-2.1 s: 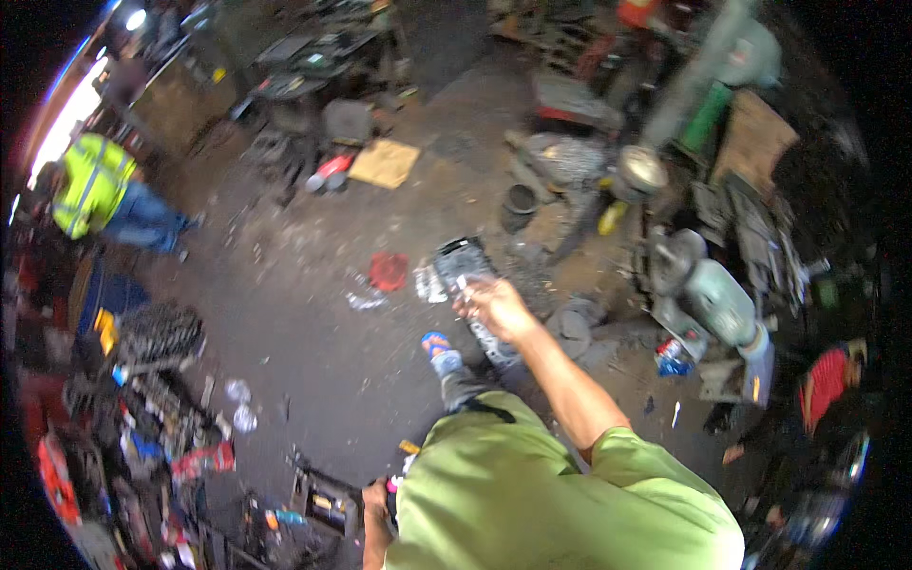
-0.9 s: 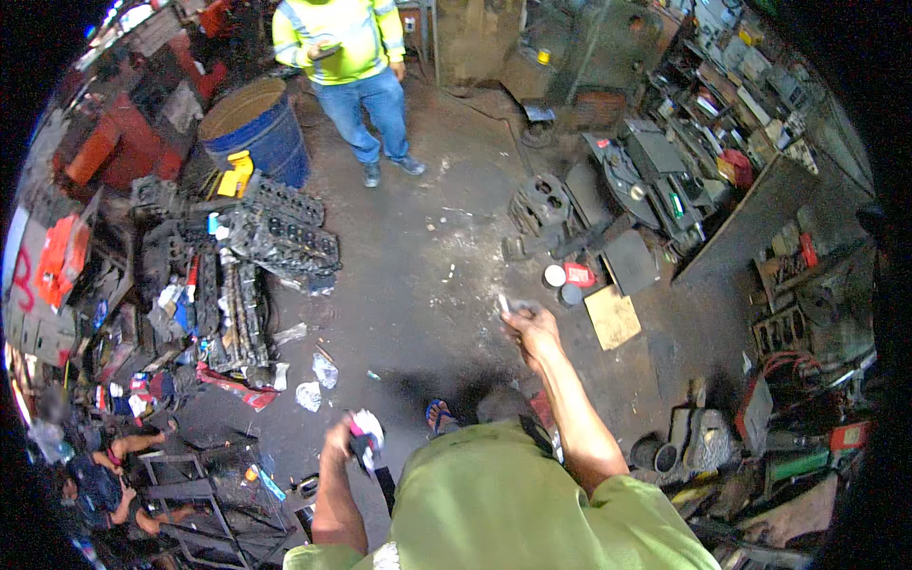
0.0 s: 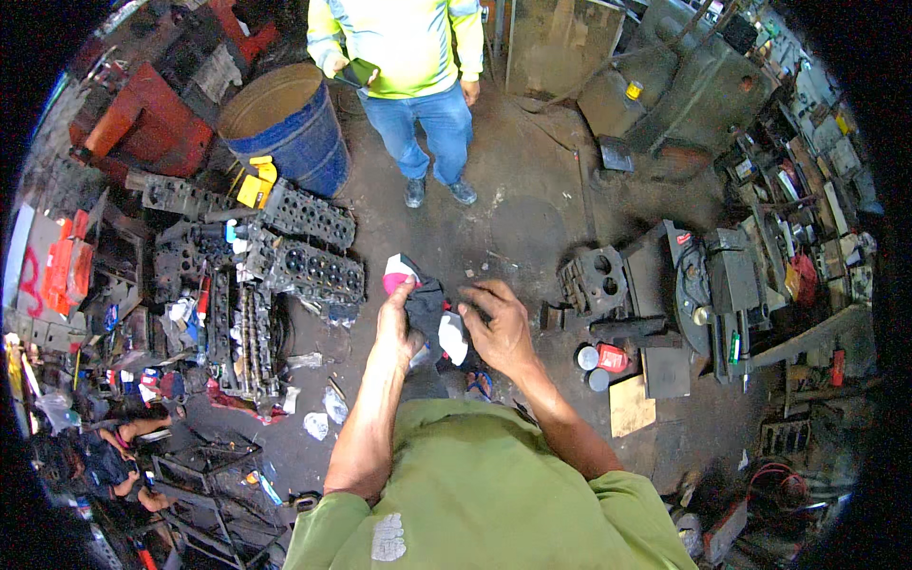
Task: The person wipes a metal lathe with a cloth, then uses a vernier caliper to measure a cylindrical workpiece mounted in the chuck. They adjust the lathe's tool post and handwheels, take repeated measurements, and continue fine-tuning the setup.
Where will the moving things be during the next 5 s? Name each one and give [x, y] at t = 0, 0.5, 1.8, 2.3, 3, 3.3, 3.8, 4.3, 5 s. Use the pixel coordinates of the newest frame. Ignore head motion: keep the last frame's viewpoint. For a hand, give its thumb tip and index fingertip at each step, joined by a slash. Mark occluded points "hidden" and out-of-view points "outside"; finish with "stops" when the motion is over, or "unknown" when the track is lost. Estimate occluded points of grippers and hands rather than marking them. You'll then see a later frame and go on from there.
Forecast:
pink, white and black cloth: [425, 311] [411, 237] [357, 339] [348, 340] [428, 261] [466, 216] [660, 121] [708, 164] [752, 163]
small metal cylinder: [465, 309] [427, 221] [468, 138] [462, 149] hidden hidden hidden hidden hidden
left hand: [407, 275]/[422, 280] [388, 216]/[407, 218] [348, 312]/[357, 318] [353, 318]/[355, 332] [443, 261]/[426, 268] [473, 222]/[466, 227] [659, 114]/[658, 120] [703, 166]/[703, 168] [765, 159]/[765, 166]
right hand: [466, 308]/[467, 290] [424, 231]/[433, 212] [467, 140]/[480, 142] [466, 156]/[475, 145] [587, 365]/[592, 372] [597, 295]/[597, 305] [668, 127]/[660, 134] [713, 152]/[704, 160] [746, 178]/[746, 178]

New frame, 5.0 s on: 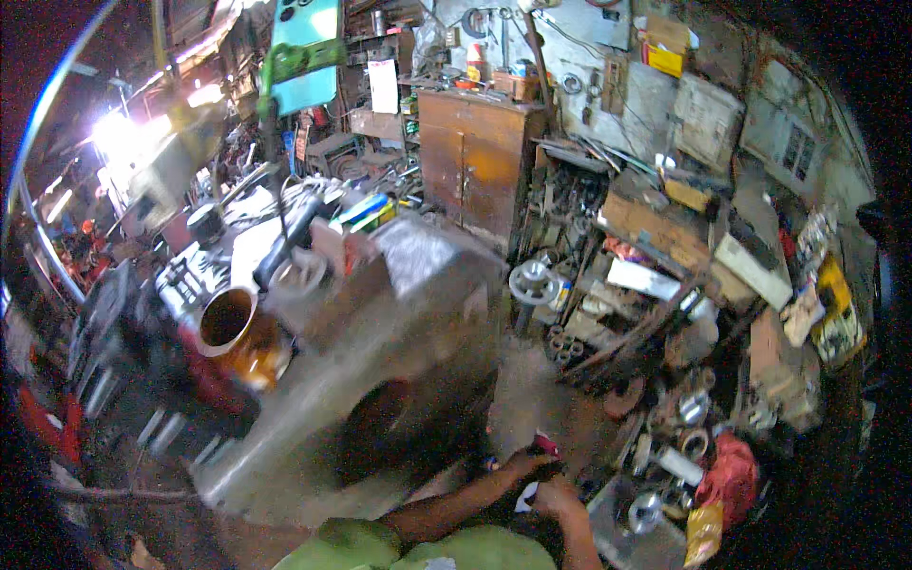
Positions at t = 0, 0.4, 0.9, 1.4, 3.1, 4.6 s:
pink, white and black cloth: [539, 463] [535, 412] [484, 497] hidden [557, 491] [522, 379]
steel vernier caliper: hidden hidden hidden [274, 205] [306, 173] hidden
left hand: [564, 452]/[571, 454] [553, 413]/[556, 415] [473, 485]/[473, 481] [509, 498]/[512, 505] [542, 483]/[540, 487] [519, 386]/[524, 393]
right hand: [539, 500]/[541, 490] [570, 399]/[569, 386] [443, 184]/[437, 178] [277, 199]/[279, 190] [322, 178]/[318, 181] [472, 295]/[467, 302]

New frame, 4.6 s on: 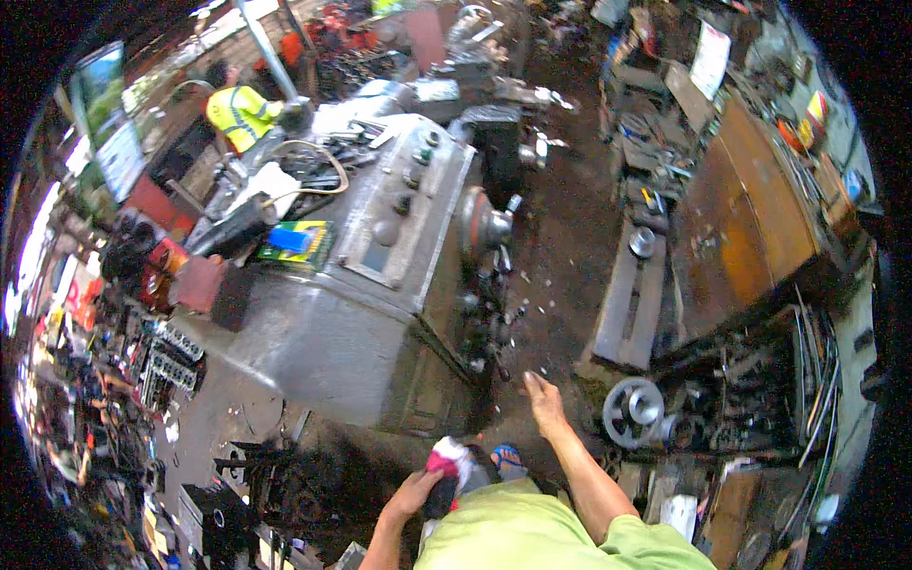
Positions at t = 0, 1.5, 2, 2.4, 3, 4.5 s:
pink, white and black cloth: [456, 470] [589, 325] [567, 258] [581, 271] [556, 178] [520, 125]
left hand: [437, 472]/[444, 477] [604, 319]/[585, 315] [564, 253]/[568, 256] [588, 276]/[589, 278] [534, 183]/[542, 179] [527, 122]/[526, 128]
right hand: [525, 371]/[528, 367] [587, 366]/[583, 361] [598, 265]/[587, 269] [591, 251]/[588, 265] [570, 179]/[553, 175] [530, 129]/[509, 117]

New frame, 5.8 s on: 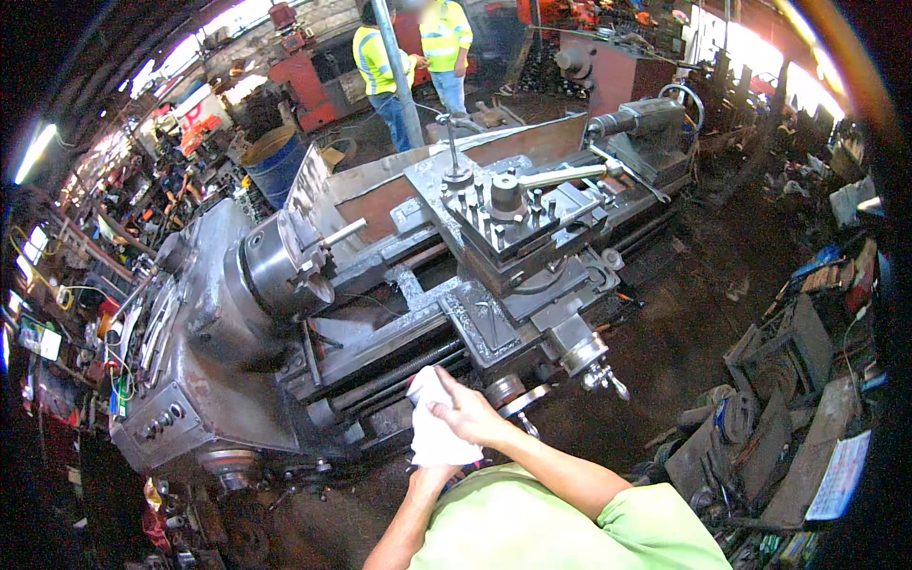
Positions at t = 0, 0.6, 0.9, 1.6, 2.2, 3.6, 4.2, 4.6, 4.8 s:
pink, white and black cloth: [439, 422] [414, 411] [374, 409] [410, 407] [394, 411] [427, 404] [401, 424] [410, 377] [385, 371]
left hand: [467, 426]/[452, 403] [372, 410]/[380, 395] [373, 421]/[402, 397] [374, 414]/[378, 403] [391, 419]/[406, 395] [423, 422]/[431, 417] [384, 416]/[408, 388] [388, 383]/[399, 376] [363, 387]/[378, 381]
right hand: [431, 405]/[439, 367] [414, 413]/[408, 396] [390, 444]/[383, 399] [418, 423]/[421, 406] [405, 396]/[419, 358] [404, 403]/[410, 425] [418, 387]/[384, 353] [371, 458]/[347, 399] [374, 471]/[343, 408]

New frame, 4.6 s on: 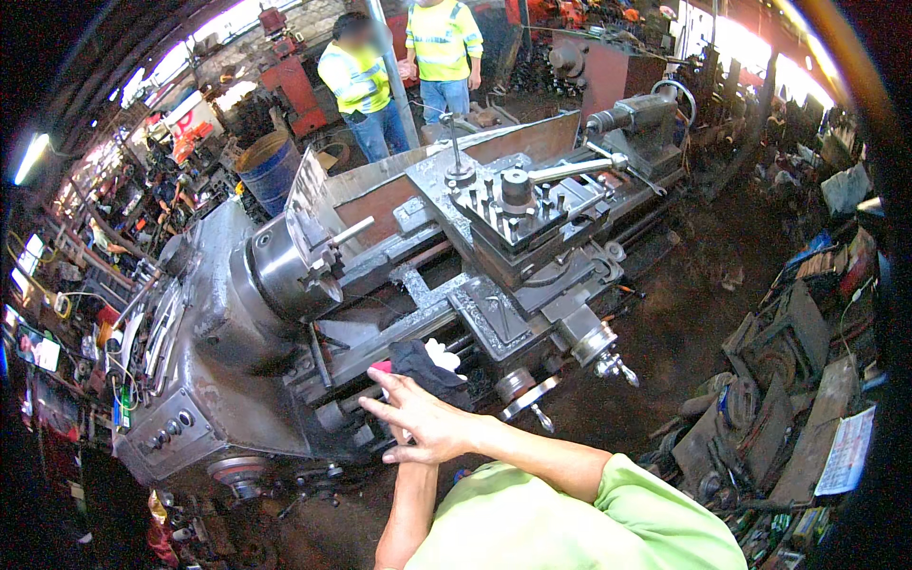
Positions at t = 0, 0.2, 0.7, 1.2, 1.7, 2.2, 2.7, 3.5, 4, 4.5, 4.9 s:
pink, white and black cloth: [425, 373] [398, 369] [423, 387] [404, 393] [445, 408] [444, 386] [361, 408] [334, 423] [402, 431] [308, 525] [231, 511]
left hand: [403, 380]/[413, 373] [377, 386]/[391, 379] [438, 402]/[408, 377] [403, 401]/[404, 385] [447, 419]/[445, 410] [415, 405]/[437, 389] [387, 391]/[394, 382] [379, 395]/[361, 380] [419, 421]/[421, 415] [344, 508]/[350, 500] [271, 511]/[274, 499]
right hand: [391, 457]/[365, 397] [396, 469]/[362, 407] [426, 428]/[403, 393] [423, 454]/[411, 430] [421, 414]/[443, 417] [401, 431]/[397, 372] [415, 446]/[407, 397] [435, 465]/[407, 420] [455, 459]/[445, 442] [458, 450]/[447, 424] [450, 461]/[439, 436]

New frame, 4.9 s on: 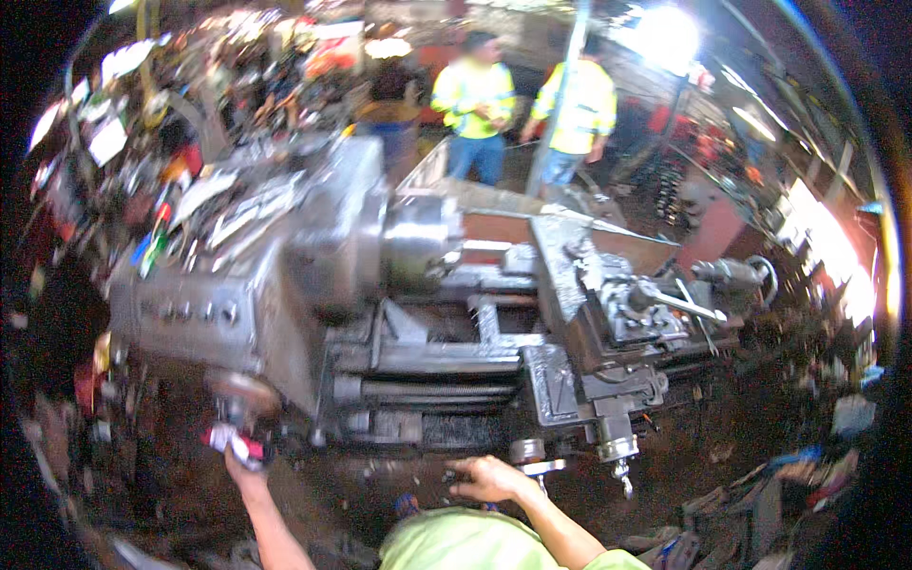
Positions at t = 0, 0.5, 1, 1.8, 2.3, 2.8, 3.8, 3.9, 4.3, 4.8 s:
pink, white and black cloth: [238, 443] [243, 422] [282, 435] [281, 432] [280, 430] [291, 431] hidden hidden hidden hidden
left hand: [229, 437]/[239, 428] [236, 406]/[238, 408] [251, 409]/[242, 411] [255, 419]/[235, 423] [256, 429]/[237, 421] [394, 506]/[390, 510] [324, 190]/[304, 186] [322, 192]/[303, 187] [330, 192]/[318, 195] [350, 191]/[333, 194]
right hand: [454, 490]/[450, 463] [466, 492]/[467, 465] [457, 498]/[451, 471] [473, 497]/[473, 471] [460, 494]/[459, 468] [499, 462]/[503, 432] [668, 293]/[673, 309] [668, 294]/[673, 309] [672, 294]/[677, 304] [695, 328]/[691, 318]

